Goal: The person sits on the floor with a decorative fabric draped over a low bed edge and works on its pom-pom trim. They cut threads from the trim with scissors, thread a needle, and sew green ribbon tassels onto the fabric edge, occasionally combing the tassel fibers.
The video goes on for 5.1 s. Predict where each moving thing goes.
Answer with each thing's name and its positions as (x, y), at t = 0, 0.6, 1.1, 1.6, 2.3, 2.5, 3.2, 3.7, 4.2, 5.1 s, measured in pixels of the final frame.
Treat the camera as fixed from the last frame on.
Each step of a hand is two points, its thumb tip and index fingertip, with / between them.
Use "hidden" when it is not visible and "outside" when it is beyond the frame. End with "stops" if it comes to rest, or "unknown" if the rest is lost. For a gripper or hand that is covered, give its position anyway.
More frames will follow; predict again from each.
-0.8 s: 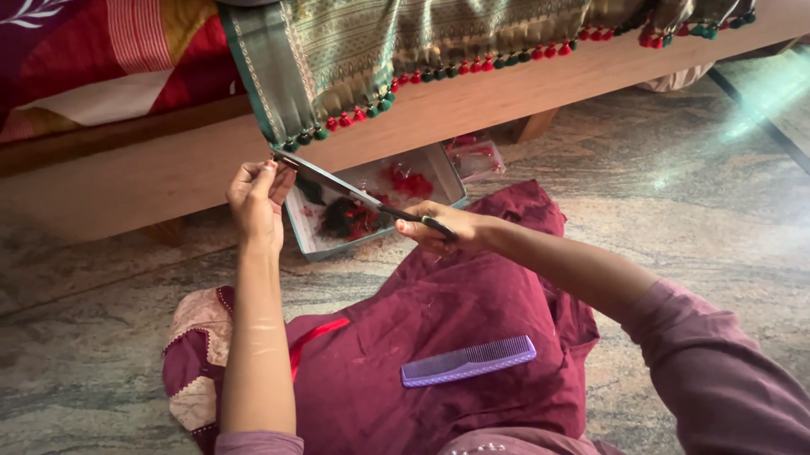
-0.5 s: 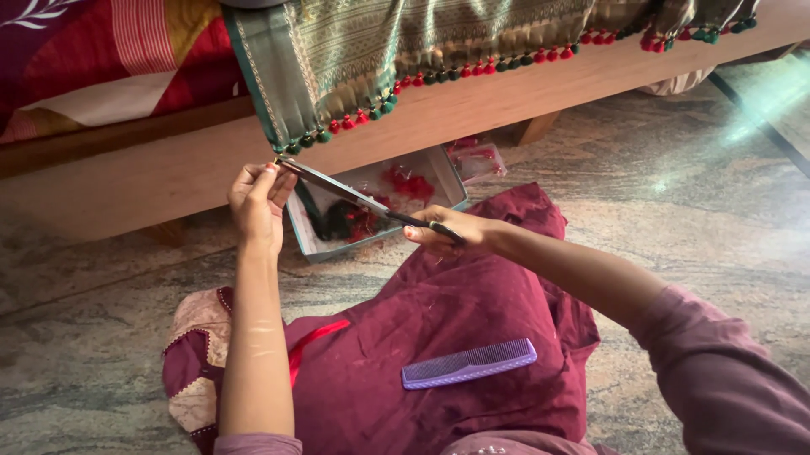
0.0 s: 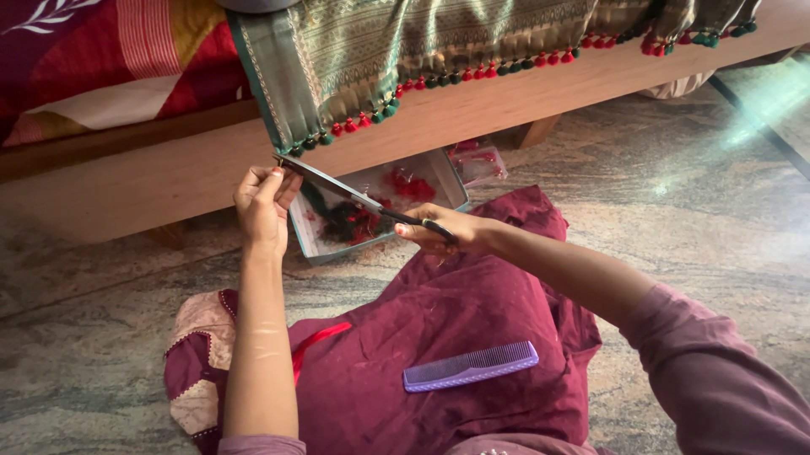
black-handled scissors: (367, 202) (404, 216) (422, 201) (399, 162) (379, 164) (377, 165) (376, 180) (504, 391) (505, 415) hidden
green thread bundle: (310, 193) (315, 190) (314, 204) (315, 206) (319, 208) (319, 210) (326, 209) (319, 226) (347, 242) hidden
left hand: (276, 170)/(275, 177) (283, 160)/(277, 145) (289, 162)/(301, 161) (303, 176)/(316, 178) (302, 185)/(317, 184) (302, 184)/(317, 183) (308, 183)/(320, 182) (300, 187)/(315, 185) (298, 193)/(309, 191) (274, 173)/(286, 168)
right hand: (397, 228)/(419, 238) (435, 245)/(449, 254) (461, 237)/(481, 220) (447, 200)/(463, 167) (424, 197)/(447, 164) (424, 198)/(442, 164) (433, 203)/(438, 183) (515, 412)/(504, 384) (397, 286)/(403, 286) (690, 385)/(696, 383)

